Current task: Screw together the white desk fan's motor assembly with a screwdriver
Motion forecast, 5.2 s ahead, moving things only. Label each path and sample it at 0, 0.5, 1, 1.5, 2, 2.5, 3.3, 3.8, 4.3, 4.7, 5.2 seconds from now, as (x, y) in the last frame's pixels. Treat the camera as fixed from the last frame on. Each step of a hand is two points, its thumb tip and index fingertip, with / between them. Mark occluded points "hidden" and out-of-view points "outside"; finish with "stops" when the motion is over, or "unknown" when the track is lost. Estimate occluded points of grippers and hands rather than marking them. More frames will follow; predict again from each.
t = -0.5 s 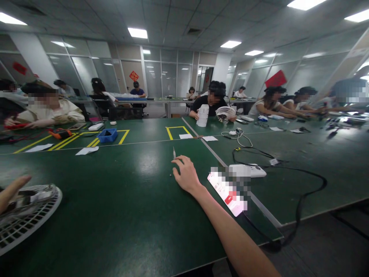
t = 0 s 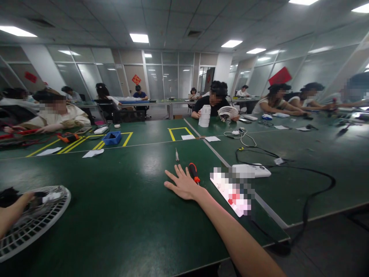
white fan grille with motor assembly: hidden (66, 199) (137, 180) (160, 174) (159, 174) (161, 173) (163, 176) stops
red and black screwdriver: (197, 179) (197, 179) (197, 179) (197, 179) (197, 179) (197, 179) (197, 178) (196, 178) (192, 168) (190, 163) (188, 163)
right hand: (164, 183)/(165, 171) (164, 184)/(166, 173) (173, 167)/(171, 161) (175, 168)/(171, 162) (170, 178)/(165, 174) (157, 191)/(158, 182) (187, 164)/(189, 155) (192, 173)/(192, 166) (189, 159)/(191, 154) (190, 156)/(197, 158) (191, 157)/(198, 158)

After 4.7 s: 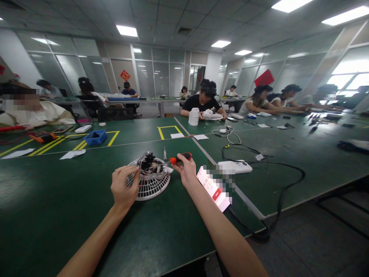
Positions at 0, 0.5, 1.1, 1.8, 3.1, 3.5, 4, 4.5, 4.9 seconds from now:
white fan grille with motor assembly: (149, 175) (148, 175) (147, 175) (147, 175) (146, 176) (143, 179) stops
left hand: (138, 171)/(139, 170) (141, 172)/(141, 165) (144, 172)/(143, 165) (143, 173)/(145, 171) (144, 170)/(137, 162) (140, 172)/(131, 165) stops
right hand: (176, 154)/(183, 156) (177, 155)/(185, 156) (179, 157)/(185, 154) (181, 156)/(186, 152) (186, 157)/(191, 157) (186, 158)/(191, 159) (184, 159)/(190, 160) (185, 155)/(189, 159) (181, 154)/(188, 160)

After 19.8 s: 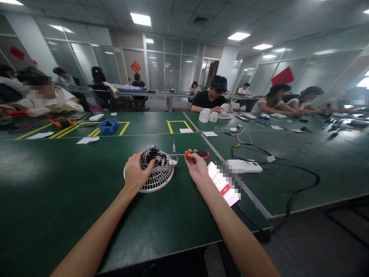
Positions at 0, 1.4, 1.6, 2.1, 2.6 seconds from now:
red and black screwdriver: (188, 155) (188, 157) (189, 157) (188, 161) (186, 164)
left hand: (153, 159)/(145, 152) (153, 159)/(146, 152) (153, 159)/(146, 152) (151, 160)/(140, 147) (148, 159)/(137, 145)
right hand: (189, 155)/(196, 151) (188, 151)/(191, 155) (191, 152)/(193, 155) (182, 158)/(184, 158) (181, 161)/(185, 160)

